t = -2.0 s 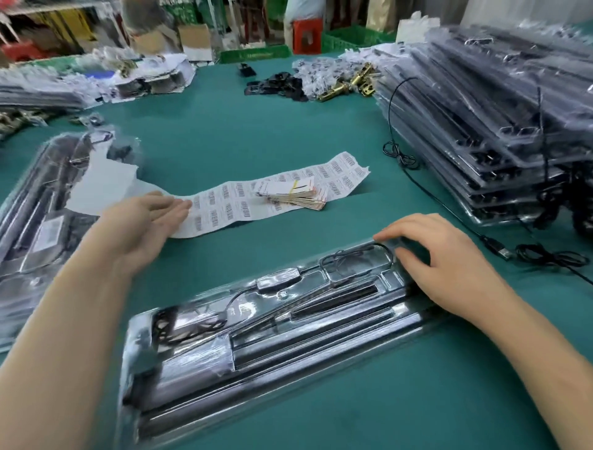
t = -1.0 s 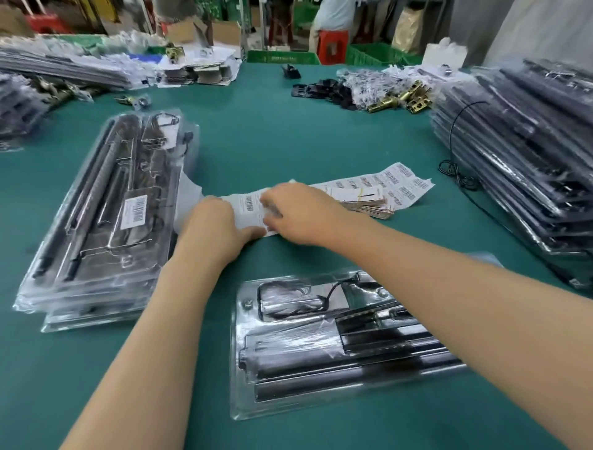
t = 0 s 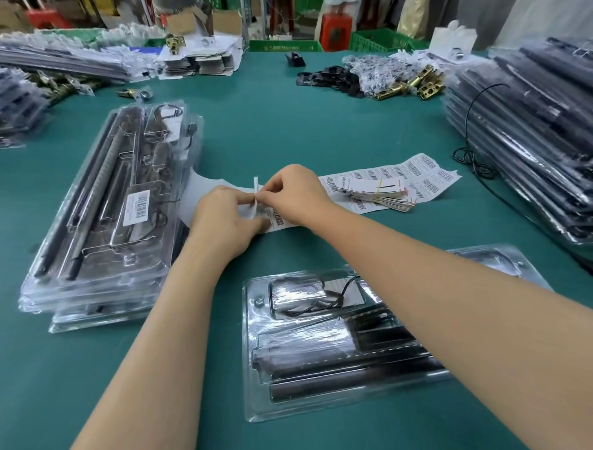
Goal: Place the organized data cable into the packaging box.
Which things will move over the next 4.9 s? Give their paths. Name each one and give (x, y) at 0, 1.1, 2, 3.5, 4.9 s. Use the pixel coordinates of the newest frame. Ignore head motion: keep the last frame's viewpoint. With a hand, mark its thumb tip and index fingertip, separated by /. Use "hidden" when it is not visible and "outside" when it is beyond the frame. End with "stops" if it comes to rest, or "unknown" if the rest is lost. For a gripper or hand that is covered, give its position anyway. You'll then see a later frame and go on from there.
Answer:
clear blister pack with black rods and barcode card: (380, 329) (380, 329) (380, 329) (380, 329) (389, 313)
strip of barcode labels: (324, 190) (307, 199) (314, 199) stops
small barcode sticker: (256, 188) (459, 238) (490, 262) (486, 264) (484, 268)
left hand: (267, 216)/(265, 196) (280, 206)/(274, 191) (474, 291)/(472, 254) (453, 299)/(473, 263) (399, 368)/(402, 253)
right hand: (259, 192)/(261, 204) (498, 226)/(501, 237) (536, 249)/(553, 279) (518, 253)/(534, 276) (499, 312)/(470, 234)

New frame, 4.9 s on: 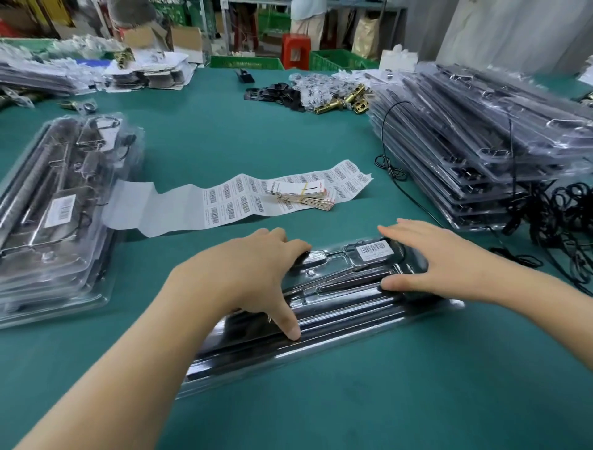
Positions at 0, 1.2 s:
clear blister pack with black rods and barcode card: (320, 302) (263, 178)
small barcode sticker: (374, 251) (237, 81)
left hand: (301, 338)/(314, 243) (229, 151)/(233, 171)
right hand: (384, 285)/(376, 226) (278, 192)/(283, 177)

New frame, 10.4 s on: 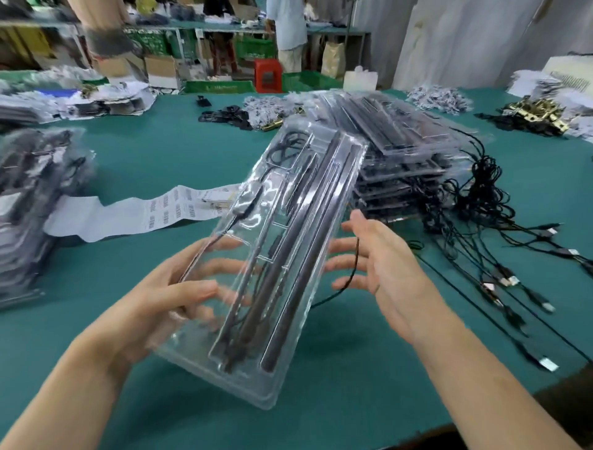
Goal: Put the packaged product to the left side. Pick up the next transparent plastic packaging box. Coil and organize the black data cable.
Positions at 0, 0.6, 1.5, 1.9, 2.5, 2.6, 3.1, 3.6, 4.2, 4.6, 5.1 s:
clear blister pack with black rods: (273, 255) (242, 289) outside (233, 246) (252, 253) (252, 252) (255, 247) (246, 249) (232, 254) stops
black USB cable: (343, 283) (252, 398) (48, 354) (22, 363) (98, 307) (99, 317) (69, 361) (78, 284) (89, 215) (197, 218) (199, 217)
left hand: (214, 291)/(236, 246) (134, 289)/(157, 289) (13, 154)/outside (175, 289)/(208, 242) (102, 294)/(90, 266) (121, 309)/(122, 297) (53, 374)/(110, 324) (101, 304)/(119, 279) (83, 206)/(86, 203) (182, 207)/(193, 195) (187, 227)/(194, 205)
right hand: (349, 211)/(336, 230) (253, 243)/(242, 228) (229, 199)/(226, 201) (223, 230)/(214, 243) (277, 257)/(271, 259) (275, 256)/(270, 257) (277, 241)/(269, 247) (273, 254)/(269, 263) (222, 276)/(221, 283) (214, 244)/(195, 243) (203, 232)/(199, 251)

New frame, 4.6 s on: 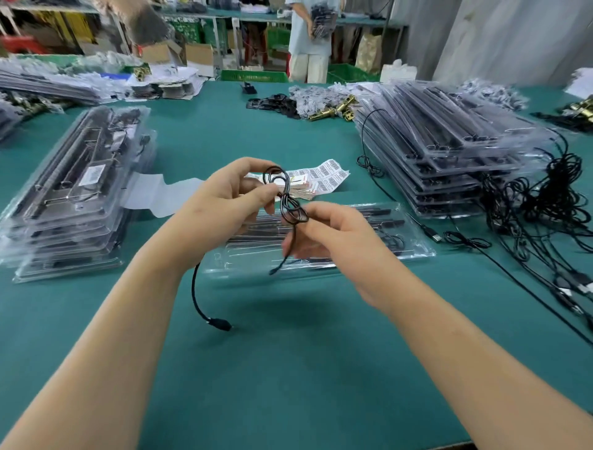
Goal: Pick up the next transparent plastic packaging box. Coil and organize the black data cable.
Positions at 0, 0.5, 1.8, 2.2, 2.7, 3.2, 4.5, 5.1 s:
black USB cable: (285, 197) (284, 196) (266, 235) (260, 246) (260, 248) (269, 224) (275, 248) (269, 293)
left hand: (272, 185)/(281, 174) (271, 205)/(278, 184) (265, 235)/(267, 220) (251, 236)/(248, 245) (251, 237)/(247, 248) (254, 213)/(252, 230) (273, 226)/(266, 247) (252, 294)/(268, 279)
right hand: (299, 223)/(283, 221) (289, 211)/(284, 229) (267, 241)/(259, 257) (265, 271)/(275, 246) (301, 251)/(303, 244) (282, 243)/(269, 235) (277, 259)/(275, 241) (289, 299)/(281, 286)

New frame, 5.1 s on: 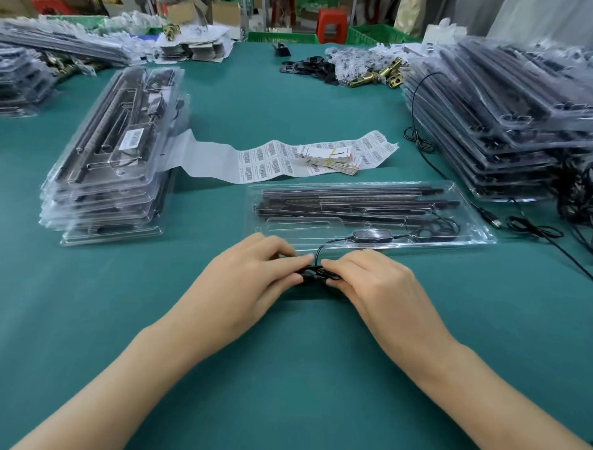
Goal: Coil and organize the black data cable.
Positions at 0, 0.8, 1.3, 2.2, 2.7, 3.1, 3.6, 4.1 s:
black USB cable: (315, 274) (315, 280) (315, 282) (292, 281) (291, 269) (302, 264) (302, 268) (321, 266)
left hand: (300, 274)/(313, 258) (301, 291)/(294, 297) (313, 293)/(316, 271) (298, 287)/(294, 279) (295, 276)/(304, 253) (287, 274)/(296, 252) (289, 282)/(307, 255) (292, 273)/(298, 266)
right hand: (334, 281)/(326, 267) (332, 284)/(330, 270) (331, 289)/(325, 279) (317, 276)/(320, 277) (308, 261)/(313, 260) (360, 248)/(354, 260) (304, 261)/(285, 282) (305, 250)/(298, 275)

